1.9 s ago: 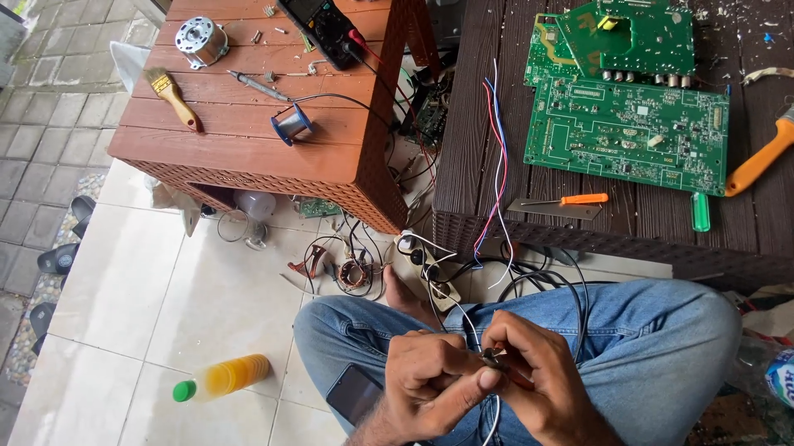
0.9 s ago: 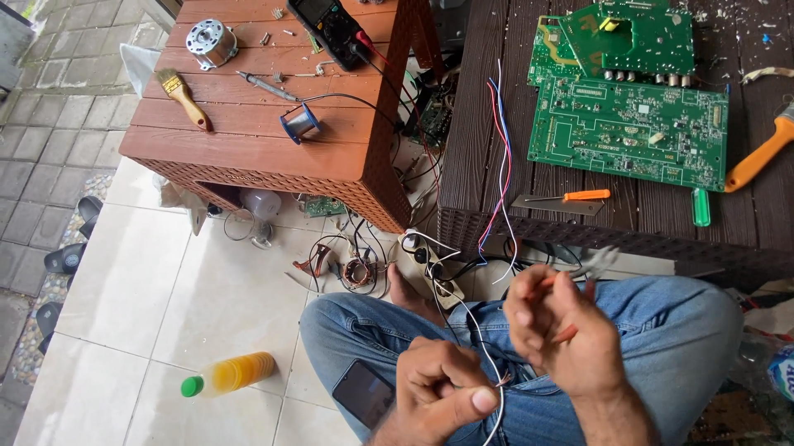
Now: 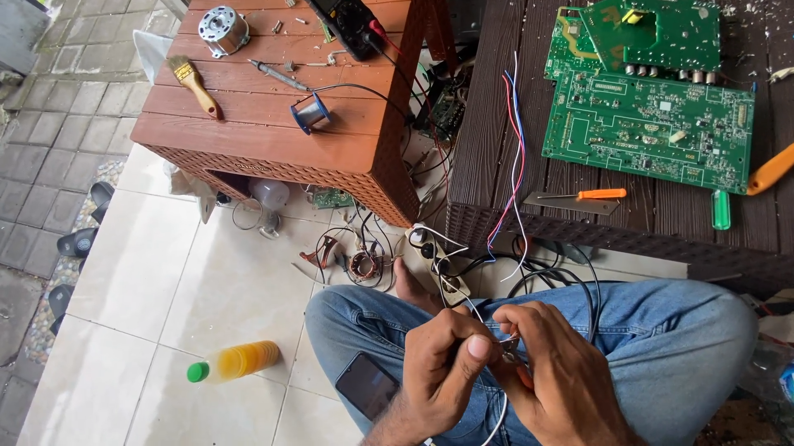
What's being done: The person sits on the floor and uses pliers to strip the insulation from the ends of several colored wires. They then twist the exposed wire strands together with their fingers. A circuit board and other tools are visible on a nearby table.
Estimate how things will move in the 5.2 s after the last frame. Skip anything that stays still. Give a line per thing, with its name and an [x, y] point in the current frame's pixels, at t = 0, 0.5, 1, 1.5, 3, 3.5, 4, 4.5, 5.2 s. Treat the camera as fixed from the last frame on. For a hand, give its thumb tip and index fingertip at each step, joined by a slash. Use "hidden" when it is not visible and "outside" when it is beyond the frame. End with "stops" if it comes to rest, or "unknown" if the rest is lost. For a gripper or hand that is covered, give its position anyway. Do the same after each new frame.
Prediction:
orange-handled cutting pliers: [519, 365] [514, 354] [522, 358] [519, 353] [560, 371] [554, 348] [565, 339] [502, 359] [549, 340]
thin black wire: [494, 334] [496, 344] [506, 347] [502, 345] [440, 339] [495, 328] [449, 356] [424, 338] [424, 311]
left hand: [481, 337]/[488, 349] [484, 349]/[495, 349] [491, 348]/[496, 352] [493, 348]/[493, 350] [334, 259]/[345, 268] [478, 356]/[477, 304] [380, 312]/[380, 304] [353, 305]/[350, 298] [352, 306]/[346, 299]
right hand: [485, 352]/[498, 320] [488, 350]/[501, 320] [502, 352]/[504, 323] [513, 353]/[513, 337] [515, 365]/[515, 393] [512, 346]/[520, 373] [526, 351]/[504, 347] [466, 385]/[450, 382] [505, 330]/[493, 337]

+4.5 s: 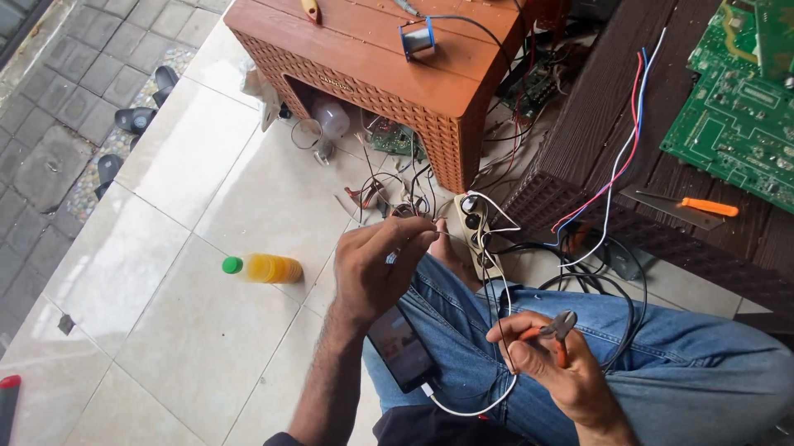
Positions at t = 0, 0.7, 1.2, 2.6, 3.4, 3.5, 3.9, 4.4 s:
orange-handled cutting pliers: [556, 336] [611, 332] [603, 335] [568, 303] [572, 324] [569, 323] [565, 327] [559, 312]
thin black wire: [489, 291] [491, 267] [490, 300] [554, 275] [539, 339] [535, 342] [519, 359] [513, 354]
left hand: [435, 236]/[433, 229] [422, 240]/[418, 232] [431, 247]/[419, 212] [560, 274]/[561, 276] [560, 300]/[553, 312] [556, 305]/[548, 313] [550, 305]/[546, 318] [548, 287]/[550, 300]
right hand: [514, 348]/[491, 342] [569, 309]/[547, 314] [563, 309]/[556, 314] [550, 287]/[566, 303] [541, 312]/[562, 347] [538, 323]/[551, 348] [554, 339]/[547, 354] [550, 324]/[532, 324]

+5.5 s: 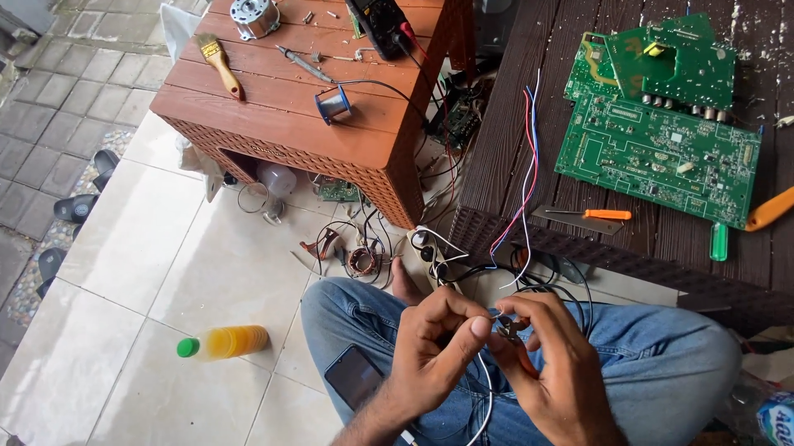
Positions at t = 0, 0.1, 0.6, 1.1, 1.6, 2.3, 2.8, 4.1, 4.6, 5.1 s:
orange-handled cutting pliers: [517, 346] [515, 344] [518, 343] [520, 341] [516, 339] [520, 345] [512, 339] [572, 309] [542, 310] [571, 300]
thin black wire: [491, 318] [492, 319] [494, 324] [498, 320] [490, 331] [494, 335] [489, 329] [442, 298] [475, 290] [497, 312]
left hand: [485, 322]/[485, 328] [487, 323]/[486, 331] [492, 328]/[485, 335] [495, 325]/[494, 326] [504, 340]/[482, 349] [508, 345]/[478, 358] [507, 337]/[459, 353] [436, 310]/[444, 340] [451, 309]/[446, 345] [497, 334]/[469, 358]
right hand: [491, 339]/[497, 311] [486, 340]/[494, 309] [489, 335]/[500, 322] [490, 333]/[495, 315] [494, 343]/[514, 355] [492, 351]/[493, 351] [489, 344]/[516, 359] [540, 307]/[515, 299] [507, 320]/[497, 295] [532, 294]/[534, 311]

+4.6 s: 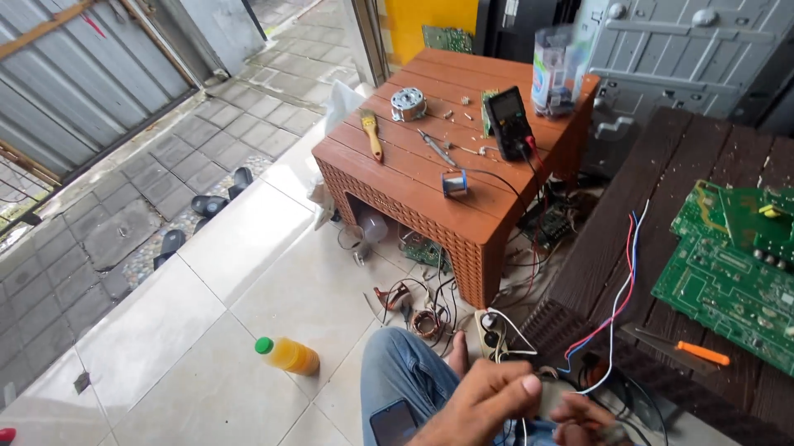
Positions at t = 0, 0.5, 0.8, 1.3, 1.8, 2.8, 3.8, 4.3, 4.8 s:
orange-handled cutting pliers: [608, 435] [649, 427] [699, 434] outside outside outside outside outside [671, 441]
thin black wire: [546, 382] [569, 407] [589, 429] [587, 420] [612, 419] [549, 428] [513, 424] outside [606, 436]
left hand: [537, 380]/[521, 414] [579, 416]/[542, 434] [573, 433]/[535, 439] [585, 422]/outside [596, 425]/[594, 416] [514, 359]/[510, 361] [474, 323]/[482, 322] [473, 330]/[473, 337] [599, 438]/outside
right hand: [566, 431]/[559, 402] [605, 406]/[605, 425] [650, 400]/[640, 419] [599, 435]/[598, 430] [643, 421]/outside outside outside outside [637, 420]/[608, 387]

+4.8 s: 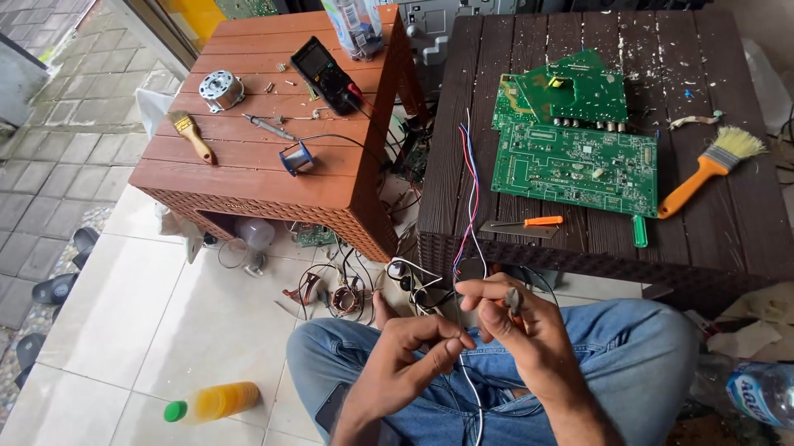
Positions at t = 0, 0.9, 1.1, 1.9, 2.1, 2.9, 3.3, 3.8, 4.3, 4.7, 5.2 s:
orange-handled cutting pliers: [515, 311] [551, 308] [566, 301] [580, 315] [613, 308] [482, 374] [522, 317] [504, 322] [497, 340] [511, 340] [498, 339]
thin black wire: [469, 334] [473, 325] [480, 318] [481, 318] [457, 299] [403, 338] [452, 300] [463, 327] [456, 306] [461, 312] [452, 316]
left hand: [460, 341]/[470, 350] [461, 331]/[445, 343] [450, 337]/[458, 334] [442, 326]/[421, 355] [416, 317]/[397, 342] [390, 283]/[370, 303] [441, 315]/[426, 324] [466, 340]/[453, 331] [465, 307]/[455, 301] [451, 306]/[452, 299] [436, 301]/[441, 297]
right hand: [485, 309]/[463, 291] [508, 297]/[511, 310] [516, 292]/[523, 303] [535, 300]/[545, 312] [565, 292]/[572, 312] [446, 387]/[435, 375] [485, 311]/[471, 314] [469, 310]/[461, 313] [461, 322]/[465, 326] [473, 322]/[470, 331] [460, 329]/[461, 325]

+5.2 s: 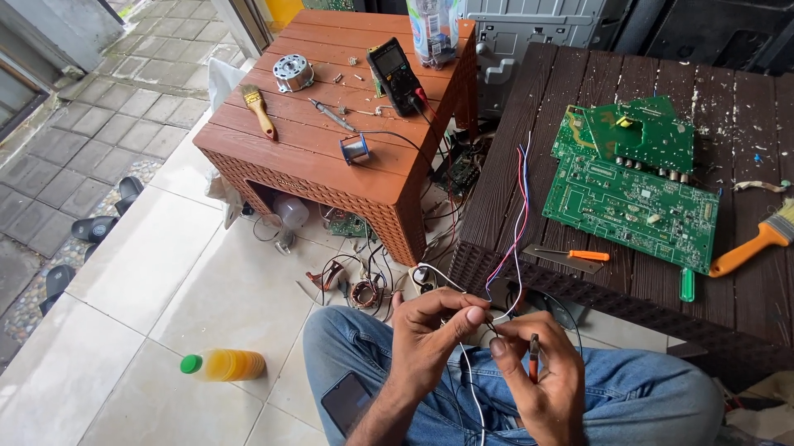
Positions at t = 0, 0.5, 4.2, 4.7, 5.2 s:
orange-handled cutting pliers: [533, 361] [517, 345] hidden hidden [596, 407]
thin black wire: [491, 328] [485, 345] [367, 161] stops
thin red wire: [525, 221] [525, 221] [526, 219] [520, 186] [498, 158]
left hand: [481, 310]/[484, 307] [475, 316]/[475, 320] [526, 227]/[514, 230] [522, 182]/[506, 195] [498, 162]/[486, 177]
right hand: [497, 343]/[496, 339] [492, 357]/[491, 368] unknown

